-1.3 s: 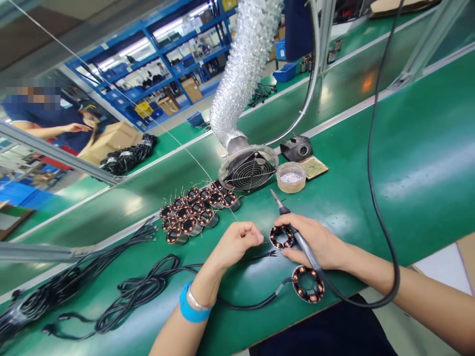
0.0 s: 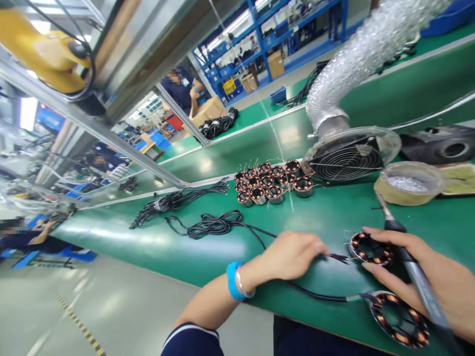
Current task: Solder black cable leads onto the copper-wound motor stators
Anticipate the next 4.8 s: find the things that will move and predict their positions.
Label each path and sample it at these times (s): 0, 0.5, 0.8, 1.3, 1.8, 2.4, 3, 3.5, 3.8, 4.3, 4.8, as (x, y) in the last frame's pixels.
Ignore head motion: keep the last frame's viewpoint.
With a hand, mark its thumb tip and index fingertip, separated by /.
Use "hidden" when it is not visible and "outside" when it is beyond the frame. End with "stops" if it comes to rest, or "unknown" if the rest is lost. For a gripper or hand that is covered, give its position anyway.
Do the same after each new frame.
soldering iron: (412, 269) (413, 268) (414, 267) (416, 267) (411, 261) (398, 249) (401, 252) (389, 256) (383, 251) (405, 247) (412, 251)
copper-wound stator: (370, 249) (373, 248) (374, 247) (376, 246) (391, 249) (377, 241) (377, 243) (372, 249) (373, 240) stops
coiled black cable: (215, 224) (206, 222) (217, 242) (213, 239) (220, 242) (222, 240) (220, 243) (222, 242) (218, 240) (221, 241) (223, 239)
left hand: (314, 238)/(322, 249) (205, 222)/(203, 218) (225, 259)/(218, 250) (322, 250)/(318, 250) (336, 241)/(328, 253) (342, 232)/(336, 244) (344, 237)/(340, 248) (335, 220)/(331, 232) (337, 231)/(333, 242) (344, 235)/(330, 242) (346, 226)/(329, 234)

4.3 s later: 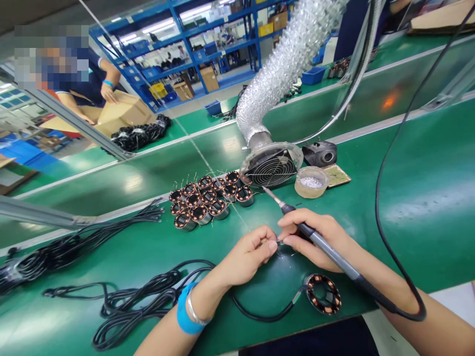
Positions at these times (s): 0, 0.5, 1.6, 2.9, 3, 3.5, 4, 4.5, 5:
soldering iron: (318, 239) (322, 241) (362, 241) (352, 244) (331, 242) (318, 248) (322, 244) (318, 245) (373, 252)
coiled black cable: (141, 307) (145, 301) (156, 294) (158, 292) (159, 292) (160, 292) (159, 292) (160, 291) (157, 295)
left hand: (280, 241)/(272, 249) (281, 231)/(270, 241) (282, 228)/(277, 236) (286, 226)/(278, 239) (287, 228)/(278, 241) (288, 238)/(286, 245) (287, 230)/(277, 242) (283, 231)/(278, 240) (278, 235)/(276, 240)
right hand: (289, 236)/(281, 226) (294, 228)/(288, 222) (326, 235)/(317, 230) (316, 230)/(308, 212) (303, 227)/(292, 214) (294, 235)/(283, 230) (298, 237)/(289, 223) (294, 230)/(288, 218) (332, 242)/(320, 226)

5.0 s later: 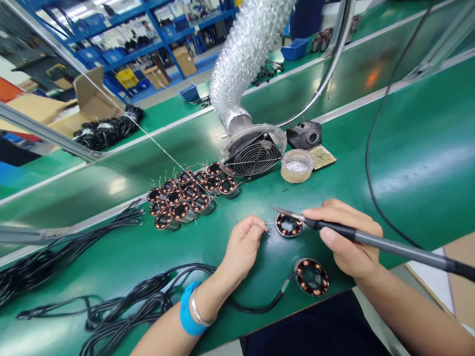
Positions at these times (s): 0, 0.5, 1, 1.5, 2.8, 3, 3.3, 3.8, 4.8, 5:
soldering iron: (358, 236) (354, 238) (349, 260) (359, 257) (311, 252) (312, 241) (308, 235) (333, 241) (364, 264) (374, 263)
left hand: (264, 226)/(263, 231) (264, 226)/(264, 233) (265, 224)/(263, 234) (267, 223)/(263, 234) (278, 225)/(265, 239) (276, 223)/(265, 239) (274, 220)/(266, 236) (272, 225)/(266, 240) stops
right hand: (317, 229)/(304, 214) (317, 234)/(305, 227) (315, 250)/(299, 242) (322, 248)/(306, 235) (287, 232)/(278, 229) (285, 238)/(278, 221) (286, 223)/(280, 213) (303, 227)/(292, 209) (325, 258)/(311, 252) (332, 256)/(317, 247)

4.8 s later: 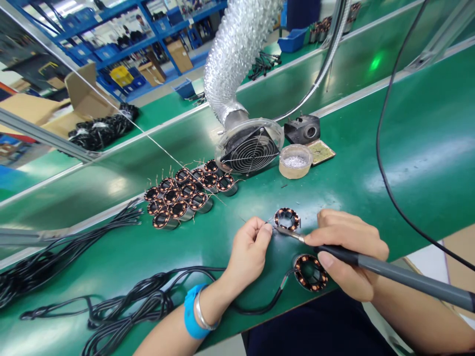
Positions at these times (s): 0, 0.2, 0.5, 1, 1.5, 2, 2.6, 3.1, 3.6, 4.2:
soldering iron: (362, 260) (372, 259) (370, 254) (328, 215) (310, 233) (304, 232) (312, 230) (313, 248) (203, 193) (194, 134)
copper-wound stator: (286, 221) (286, 221) (286, 221) (286, 221) (286, 221) (285, 221) (290, 224) (293, 235) (200, 190) (205, 148)
copper-wound stator: (310, 273) (310, 273) (310, 273) (310, 273) (310, 273) (310, 273) (310, 273) (308, 265) (200, 213) (202, 153)
coiled black cable: (132, 311) (131, 311) (131, 310) (131, 310) (132, 308) (130, 310) (119, 323) (153, 298) outside (121, 152)
left hand: (270, 223)/(265, 238) (269, 224)/(265, 238) (270, 224)/(264, 239) (271, 223)/(267, 238) (272, 228)/(266, 233) (273, 225)/(274, 231) (245, 237)/(261, 228) (141, 329)/(143, 297) outside (115, 205)/(108, 203)
right hand: (323, 254)/(308, 248) (330, 252)/(314, 243) (326, 240)/(313, 231) (306, 198)/(298, 187) (287, 221)/(280, 220) (280, 225)/(271, 216) (290, 223)/(280, 211) (301, 251)/(281, 239) (179, 186)/(165, 184) (186, 145)/(188, 138)

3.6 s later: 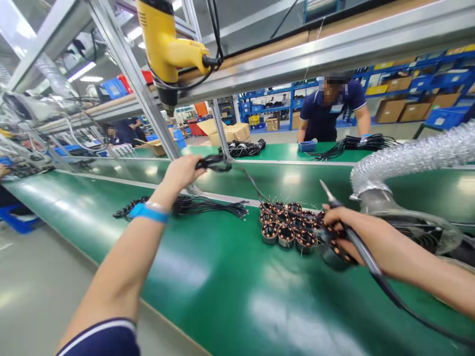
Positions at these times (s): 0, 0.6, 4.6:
soldering iron: (356, 242) (315, 182) hidden
copper-wound stator: (332, 233) (312, 194) (281, 221)
copper-wound stator: (338, 255) (311, 197) (269, 226)
coiled black cable: (212, 163) (259, 168) (259, 168)
bundle of black cables: (178, 206) (178, 206) (164, 315)
clear plastic wrap: (167, 203) (167, 203) outside
left hand: (205, 171)/(202, 163) (235, 195)/(232, 191) unknown
right hand: (331, 222)/(320, 214) (304, 185)/(307, 181) outside

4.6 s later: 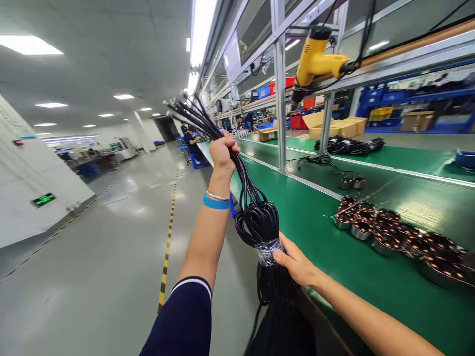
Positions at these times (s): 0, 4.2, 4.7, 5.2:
bundle of black cables: (256, 218) (245, 224) (174, 279) (180, 281)
clear plastic wrap: (268, 251) (276, 215) (279, 224) hidden
right hand: (272, 251)/(260, 239) (269, 232)/(274, 230) (281, 226)/(276, 225) (279, 224)/(281, 229)

